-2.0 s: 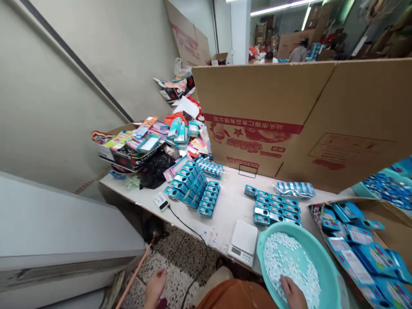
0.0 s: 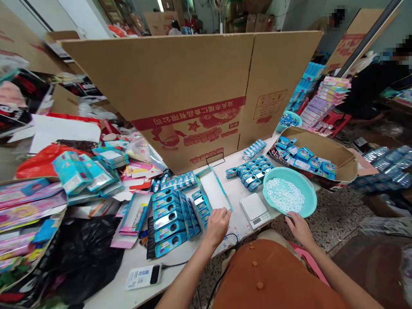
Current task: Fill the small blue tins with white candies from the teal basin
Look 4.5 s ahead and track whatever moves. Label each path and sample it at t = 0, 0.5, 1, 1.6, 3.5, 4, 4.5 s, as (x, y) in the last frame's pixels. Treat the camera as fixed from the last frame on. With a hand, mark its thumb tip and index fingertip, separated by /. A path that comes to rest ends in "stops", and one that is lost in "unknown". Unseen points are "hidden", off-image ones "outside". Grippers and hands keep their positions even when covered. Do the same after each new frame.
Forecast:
blue and white cardboard display box: (212, 191) (203, 205) stops
small blue tin: hidden hidden hidden hidden hidden (323, 169) (299, 167)
left hand: (228, 216)/(231, 213) (218, 220)/(218, 222) (220, 222)/(218, 222) (217, 223)/(217, 224) (224, 205)/(220, 202) unknown
right hand: (287, 218)/(286, 215) (291, 203)/(289, 200) (301, 195)/(297, 194) (300, 208)/(297, 206) (325, 227)/(322, 225) (315, 169)/(313, 167) (300, 170)/(303, 165)

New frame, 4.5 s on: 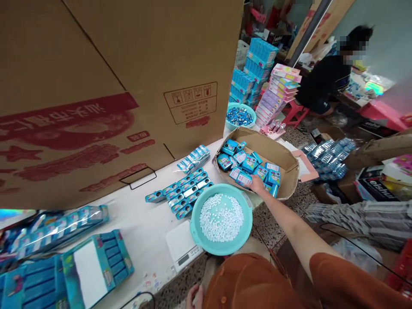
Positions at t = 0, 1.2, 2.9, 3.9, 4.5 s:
small blue tin: (245, 180) (223, 257) hidden (200, 240) (209, 235)
left hand: (201, 279)/(200, 281) (226, 295)/(228, 262) unknown
right hand: (245, 185)/(249, 178) (227, 246)/(229, 246) (248, 213)/(248, 210) (242, 203)/(243, 200) (230, 203)/(228, 194)

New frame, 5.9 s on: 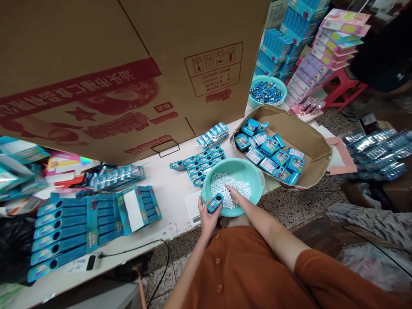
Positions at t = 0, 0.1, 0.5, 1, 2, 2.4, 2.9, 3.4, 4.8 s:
small blue tin: (214, 203) (214, 203) (218, 202) (223, 199) (225, 196) (224, 195) (223, 201) (209, 206) hidden
left hand: (220, 206)/(213, 199) (219, 206)/(212, 200) (221, 205)/(217, 197) (227, 202)/(225, 194) (230, 200)/(225, 191) (230, 199)/(224, 191) (229, 204)/(223, 196) (214, 208)/(208, 203) unknown

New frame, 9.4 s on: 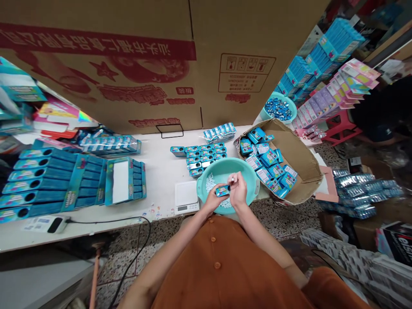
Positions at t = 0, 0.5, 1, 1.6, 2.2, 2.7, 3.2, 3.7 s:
small blue tin: (223, 191) (214, 189) (214, 197) (214, 194) (217, 195) stops
left hand: (228, 196)/(225, 185) (219, 194)/(213, 189) (216, 201)/(215, 192) (217, 200)/(215, 191) (220, 200)/(219, 190) (220, 200)/(221, 190) (221, 199)/(219, 189) (219, 201)/(217, 191)
right hand: (238, 173)/(235, 182) (233, 182)/(231, 185) (222, 200)/(225, 195) (226, 188)/(228, 193) (236, 174)/(233, 184) (234, 176)/(229, 185) (242, 174)/(237, 181) (236, 184)/(232, 188)

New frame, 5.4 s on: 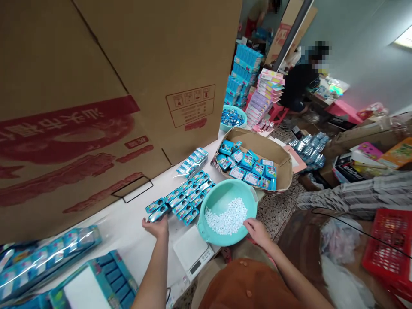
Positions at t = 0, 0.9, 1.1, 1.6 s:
teal basin of white candies: (228, 212) (232, 209) (233, 207) (238, 206)
small blue tin: hidden (246, 162) (248, 163) (250, 213)
left hand: (167, 212)/(148, 218) (210, 217)/(191, 223) (220, 208)/(206, 208) (253, 215)/(244, 202)
right hand: (246, 222)/(244, 228) (242, 163)/(247, 162) (246, 167)/(250, 163) (252, 215)/(249, 206)

